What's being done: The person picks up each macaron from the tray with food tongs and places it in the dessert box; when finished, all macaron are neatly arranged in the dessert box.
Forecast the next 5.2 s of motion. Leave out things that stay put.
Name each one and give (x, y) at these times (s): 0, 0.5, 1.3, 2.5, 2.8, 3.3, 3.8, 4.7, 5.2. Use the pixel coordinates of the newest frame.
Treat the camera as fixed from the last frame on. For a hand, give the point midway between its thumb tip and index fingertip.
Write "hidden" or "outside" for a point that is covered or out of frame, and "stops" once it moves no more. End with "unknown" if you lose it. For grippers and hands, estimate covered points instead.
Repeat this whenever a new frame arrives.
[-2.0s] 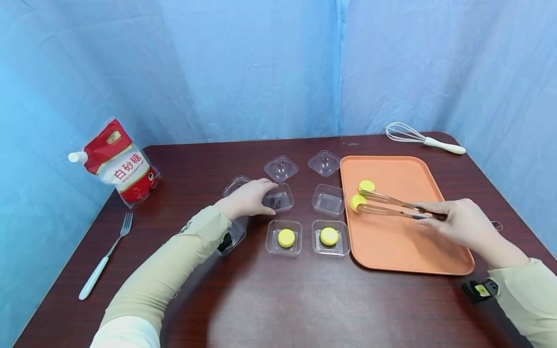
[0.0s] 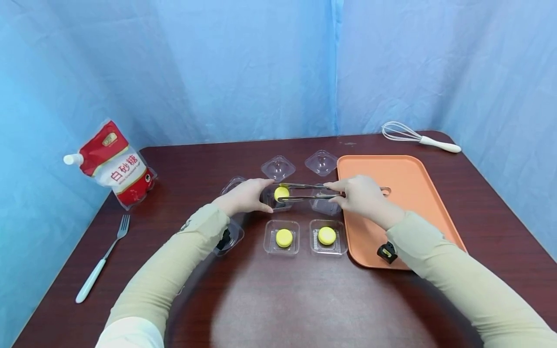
metal food tongs: (324, 192) (317, 191) (331, 186) (412, 191) (413, 192) (410, 194) (409, 193) stops
right hand: (332, 190) (325, 189) (335, 187) (415, 192) (417, 195) (415, 198) (416, 197) (413, 196) (410, 195)

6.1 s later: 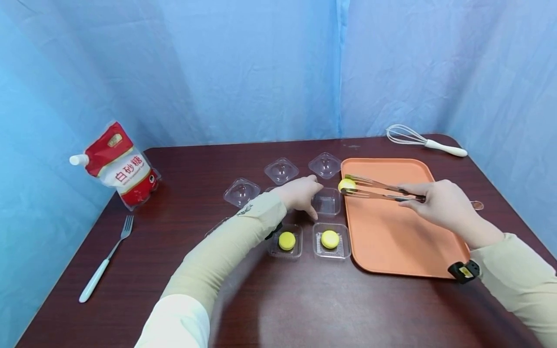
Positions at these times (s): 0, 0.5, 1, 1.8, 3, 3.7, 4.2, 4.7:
metal food tongs: (399, 193) (382, 201) (371, 204) (386, 202) (461, 201) (469, 210) (473, 212) (475, 212)
yellow macaron: (346, 186) (330, 197) (324, 203) (319, 203) stops
clear domed plastic lid: (218, 230) (218, 230) (218, 230) (218, 230) (218, 230) (218, 230) (227, 239) (227, 238)
left hand: (325, 203) (323, 204) (322, 204) (323, 201) (311, 204) (267, 220) (238, 234) (228, 252)
right hand: (399, 194) (382, 202) (374, 204) (386, 201) (468, 195) (479, 204) (479, 208) (487, 203)

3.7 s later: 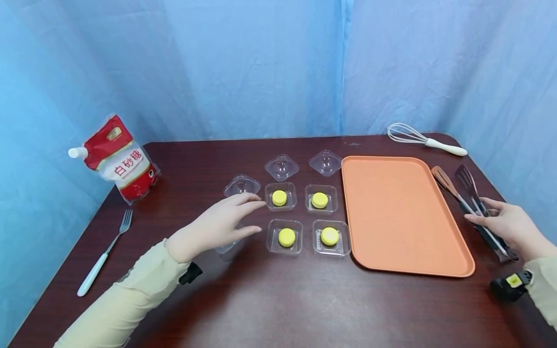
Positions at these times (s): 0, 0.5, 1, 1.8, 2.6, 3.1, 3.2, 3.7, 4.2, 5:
clear domed plastic lid: (227, 244) (230, 235) (228, 234) (226, 233) (224, 228) (236, 214) (246, 206) (285, 198) (311, 197) (322, 203)
left hand: (268, 216) (238, 231) (228, 248) (232, 246) (227, 233) (236, 211) (244, 205) (277, 188) (302, 188) (311, 195)
right hand: (478, 203) (478, 207) (486, 203) (417, 201) (351, 213) (319, 212) (314, 209) (309, 201) (314, 199) (324, 205)

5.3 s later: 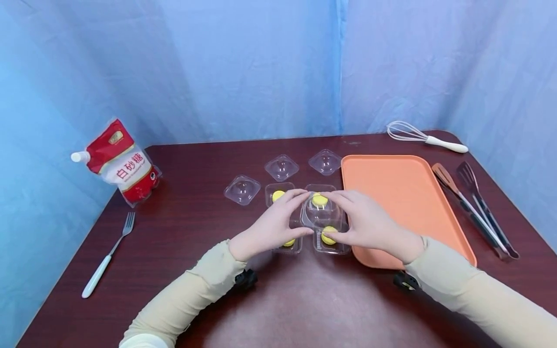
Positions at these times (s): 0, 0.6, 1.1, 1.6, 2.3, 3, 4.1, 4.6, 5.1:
clear domed plastic lid: (321, 214) (327, 235) (328, 240) (333, 236) stops
left hand: (316, 211) (323, 231) (325, 238) (329, 234) (329, 236) (326, 224) (258, 188) (255, 193) (253, 192)
right hand: (327, 214) (332, 233) (332, 240) (337, 235) stops

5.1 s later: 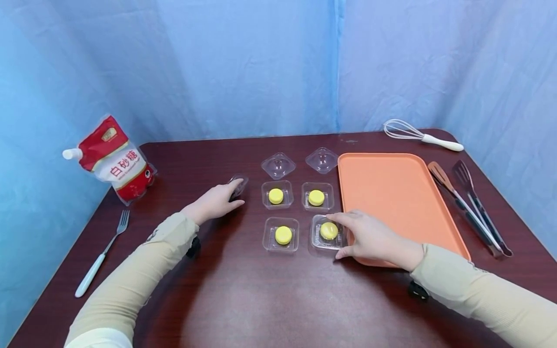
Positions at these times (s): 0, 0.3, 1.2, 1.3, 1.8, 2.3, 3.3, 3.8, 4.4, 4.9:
clear domed plastic lid: (237, 186) (237, 185) (234, 182) (235, 180) (249, 179) (271, 179) (290, 185) (288, 195) (282, 219) (281, 239)
left hand: (249, 190) (248, 190) (239, 175) (239, 174) (244, 170) (261, 168) (281, 173) (284, 191) (279, 215) (279, 236)
right hand: (333, 235) (333, 236) (332, 234) (333, 234) (333, 234) (328, 223) (303, 190) (300, 199) (293, 220) (291, 240)

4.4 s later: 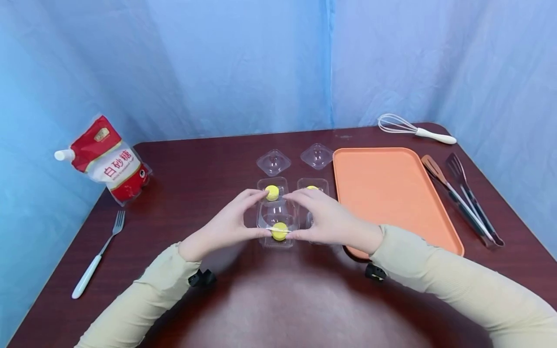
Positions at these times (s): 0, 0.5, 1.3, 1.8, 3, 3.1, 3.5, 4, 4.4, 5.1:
clear domed plastic lid: (278, 216) (278, 235) (278, 231) stops
left hand: (275, 212) (276, 232) (276, 230) (274, 226) (276, 230) (276, 229) (273, 229) (269, 195) (267, 169) (279, 166)
right hand: (289, 216) (287, 236) (283, 232) stops

